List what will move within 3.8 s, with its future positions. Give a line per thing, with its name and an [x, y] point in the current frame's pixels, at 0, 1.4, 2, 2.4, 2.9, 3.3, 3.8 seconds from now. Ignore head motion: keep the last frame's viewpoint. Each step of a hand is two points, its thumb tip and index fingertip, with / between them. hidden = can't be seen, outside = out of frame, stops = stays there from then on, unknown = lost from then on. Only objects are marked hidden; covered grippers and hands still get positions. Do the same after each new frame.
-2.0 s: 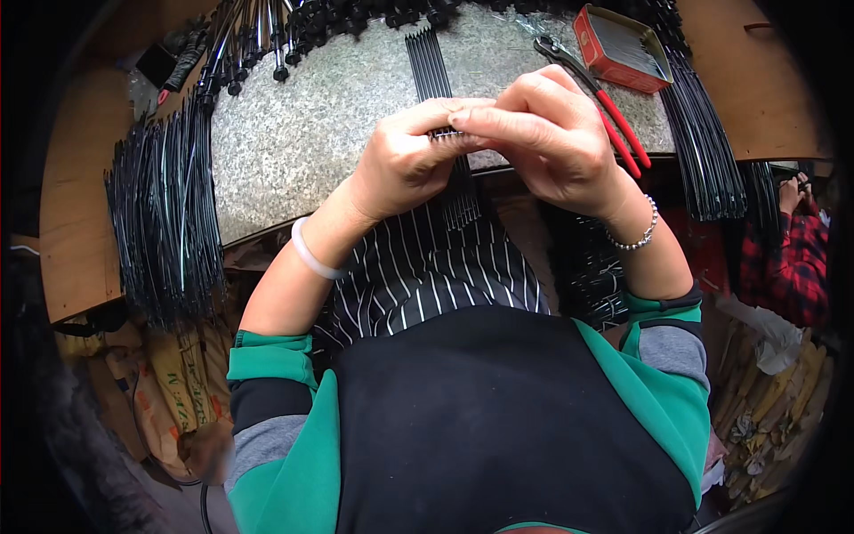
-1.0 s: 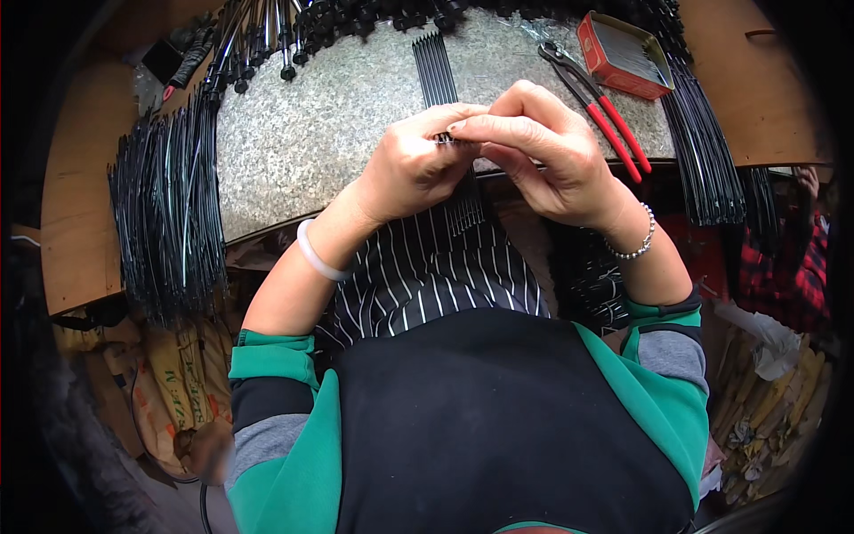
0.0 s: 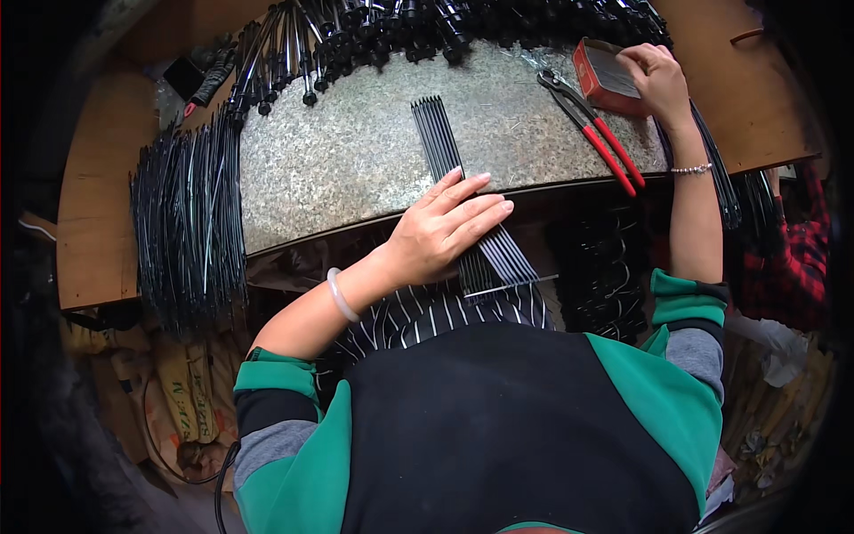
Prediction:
bundle of black umbrella ribs: [463, 207] hidden [403, 279] [405, 278] [405, 281] [407, 274] [546, 145]
thin silver wire: [510, 286] hidden [329, 384] [329, 381] [333, 385] [327, 376] [507, 229]
thin silver wire: hidden [476, 180] [482, 185] [482, 184] [471, 180] [471, 170] [540, 65]
right hand: [622, 58]/[624, 56] [503, 199]/[492, 182] [504, 204]/[490, 185] [507, 200]/[496, 184] [504, 201]/[487, 182] [469, 238]/[487, 168] [508, 190]/[487, 180]

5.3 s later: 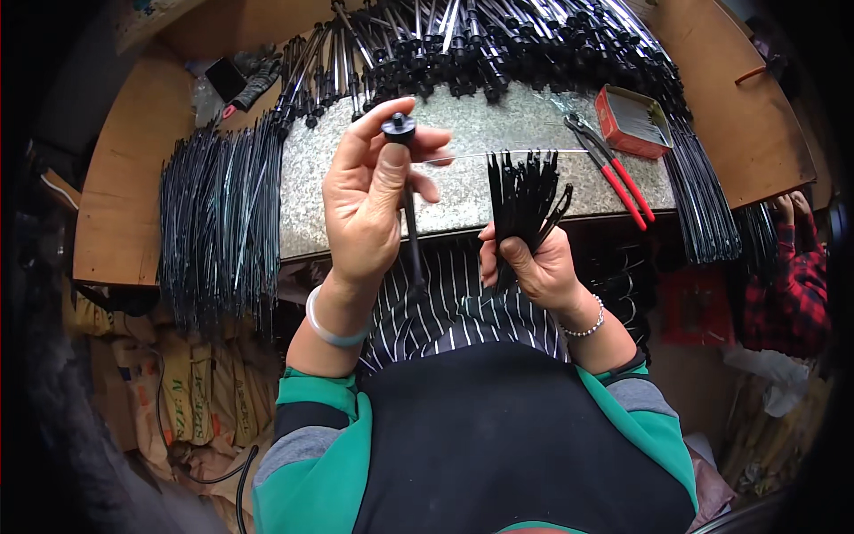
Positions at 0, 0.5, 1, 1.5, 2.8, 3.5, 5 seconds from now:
bundle of black umbrella ribs: [520, 220] [509, 214] [483, 194] [482, 195] [482, 188] [467, 185] [468, 201]
umbrella shaft with black end cap: [408, 207] [421, 212] [436, 207] [458, 206] [475, 195] [462, 191] [468, 205]
thin silver wire: [518, 152] [510, 144] [476, 118] [483, 133] [501, 124] [489, 130] [484, 139]
left hand: [395, 138]/[404, 95] [390, 137]/[394, 86] [404, 149]/[405, 94] [425, 143]/[447, 108] [461, 144]/[456, 115] [440, 137]/[441, 109] [415, 152]/[453, 127]
right hand: [506, 243]/[481, 236] [493, 236]/[470, 233] [473, 221]/[448, 219] [478, 201]/[452, 193] [485, 188]/[470, 161] [474, 193]/[488, 172] [481, 196]/[482, 189]

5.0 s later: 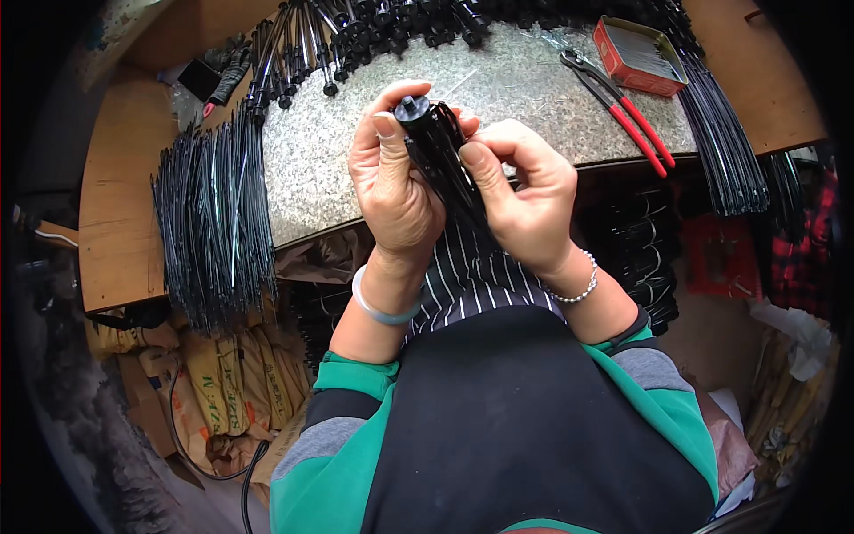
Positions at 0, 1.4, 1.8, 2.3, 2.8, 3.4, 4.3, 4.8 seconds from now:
bundle of black umbrella ribs: [446, 163] [375, 178] [381, 161] [377, 156] [384, 159] [387, 185] [403, 184] [371, 165]
umbrella shaft with black end cap: [446, 167] [394, 197] [400, 190] [398, 189] [402, 194] [403, 209] [416, 206] [390, 189]
red-handled pincers: [619, 105] [623, 103] [572, 157] [536, 141] [539, 145] [525, 194] [530, 198] [554, 131]
thin silver wire: [454, 88] [406, 149] [404, 123] [391, 124] [395, 128] [418, 156] [421, 158] hidden
left hand: [369, 119]/[415, 80] [411, 132]/[416, 113] [409, 118]/[412, 105] [407, 118]/[407, 106] [415, 122]/[417, 109] [432, 149]/[432, 129] [447, 159]/[450, 131] [411, 136]/[418, 79]
right hand: [461, 154]/[463, 146] [629, 117]/[639, 111] [585, 200]/[580, 163] [566, 175]/[565, 146] [570, 164]/[582, 147] [549, 265]/[544, 198] [556, 238]/[526, 178] [575, 178]/[586, 150]

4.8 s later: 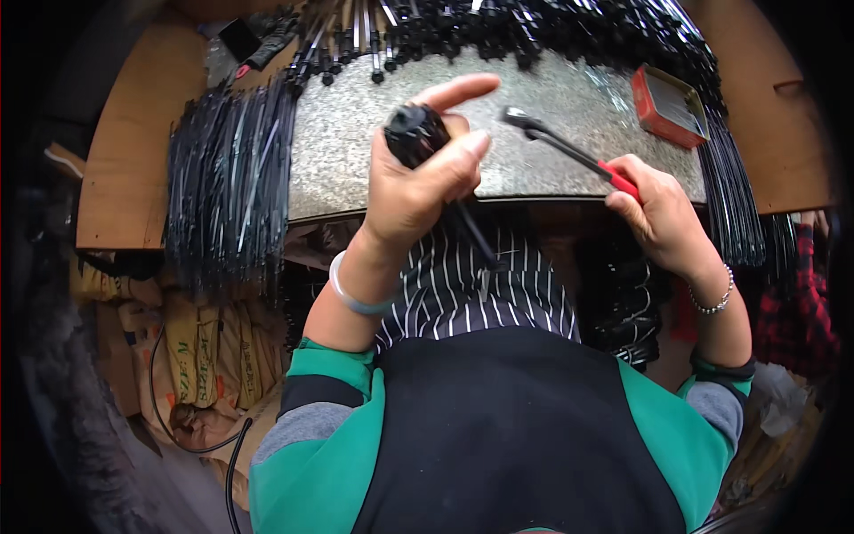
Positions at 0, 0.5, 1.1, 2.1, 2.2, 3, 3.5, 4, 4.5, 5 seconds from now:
bundle of black umbrella ribs: [430, 154] [559, 117] [510, 70] [518, 75] [517, 74] [534, 73] [524, 91] [520, 43] [529, 85] [533, 91]
umbrella shaft with black end cap: [443, 180] [610, 123] outside outside outside outside [515, 4] outside outside outside
red-handled pincers: [591, 163] [644, 144] stops
thin silver wire: hidden hidden outside [577, 0] outside [547, 6] [547, 29] outside [577, 24] outside
left hand: [477, 135]/[490, 86] [481, 118]/[541, 140] [542, 13]/outside [552, 16]/outside [548, 15]/outside [526, 23]/outside [543, 37]/outside [576, 14]/outside [526, 30]/outside [546, 24]/outside
right hand: [602, 209]/[615, 185] [623, 137]/[611, 63] [527, 109]/[597, 29] [526, 60]/[553, 31] [527, 60]/[555, 32] [545, 93]/[553, 52] [531, 99]/[541, 43] [520, 82]/[553, 24] [538, 76]/[513, 20] [534, 100]/[548, 67]

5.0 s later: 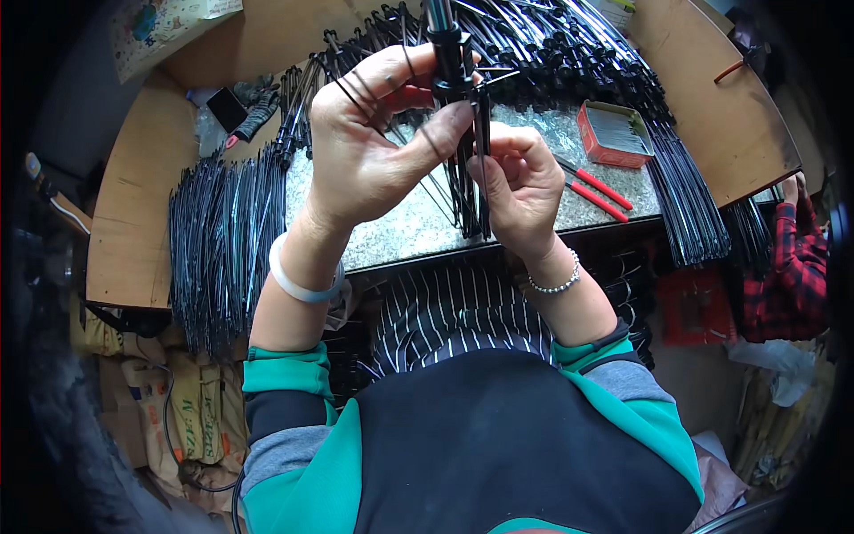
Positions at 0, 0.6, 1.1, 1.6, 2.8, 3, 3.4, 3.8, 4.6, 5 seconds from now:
bundle of black umbrella ribs: [466, 167] [467, 157] [448, 149] [416, 146] [445, 260] [426, 245] [401, 227] [390, 226] [400, 250] [396, 252]
umbrella shaft with black end cap: [455, 91] [464, 92] [445, 98] [406, 126] [437, 251] [420, 228] [394, 209] [383, 209] [395, 230] [391, 232]
red-handled pincers: [576, 180] [576, 180] [576, 180] [576, 180] [573, 179] [578, 174] [547, 245] [535, 220] [517, 262] [509, 266]
thin silver wire: [491, 77] [491, 79] [475, 88] hidden [443, 245] [443, 221] [422, 200] [414, 195] [428, 231] [416, 232]
left hand: [466, 116]/[461, 57] [479, 118]/[456, 33] [485, 103]/[469, 46] [475, 100]/[490, 111] [463, 232]/[479, 209] [464, 215]/[475, 192] [439, 197]/[454, 177] [429, 191]/[440, 174] [439, 224]/[457, 202] [446, 234]/[455, 203]
right hand: [471, 170]/[479, 141] [467, 158]/[471, 138] [459, 172]/[475, 154] [457, 196]/[479, 170] [582, 199]/[593, 192] [596, 196]/[605, 192] [577, 289]/[571, 272] [571, 250]/[561, 221] [538, 291]/[530, 244] [531, 309]/[518, 261]

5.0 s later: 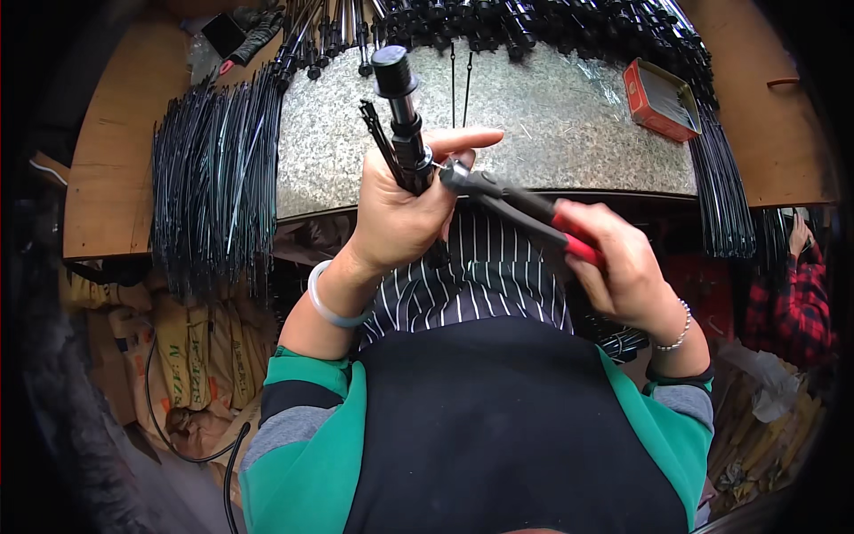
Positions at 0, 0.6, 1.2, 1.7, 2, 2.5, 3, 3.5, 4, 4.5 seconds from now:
bundle of black umbrella ribs: [418, 188] [428, 192] [465, 178] [541, 137] [712, 119] [716, 128] [718, 158] hidden hidden hidden
umbrella shaft with black end cap: [414, 160] [423, 164] [472, 163] [551, 173] [718, 140] [722, 148] [724, 177] hidden hidden hidden
red-handled pincers: [544, 222] [537, 220] [577, 201] [621, 133] stops
bundle of black umbrella ribs: hidden hidden hidden hidden hidden [230, 135] [186, 101] outside [506, 119] [456, 163]
left hand: [482, 172]/[491, 135] [480, 164]/[501, 144] [484, 194]/[510, 141] [617, 294]/[622, 281] [241, 115]/[232, 109] [236, 132]/[221, 127] [195, 95]/[181, 101] [459, 26]/outside [483, 243]/[495, 252] [474, 280]/[473, 320]
right hand: [562, 275]/[556, 218] [558, 256]/[537, 189] [584, 222]/[591, 195] [631, 129]/[541, 139] [702, 140]/[702, 117] [700, 139]/[710, 117] [619, 142]/[629, 110] [423, 56]/outside [497, 30]/[507, 39] [583, 139]/[597, 109]

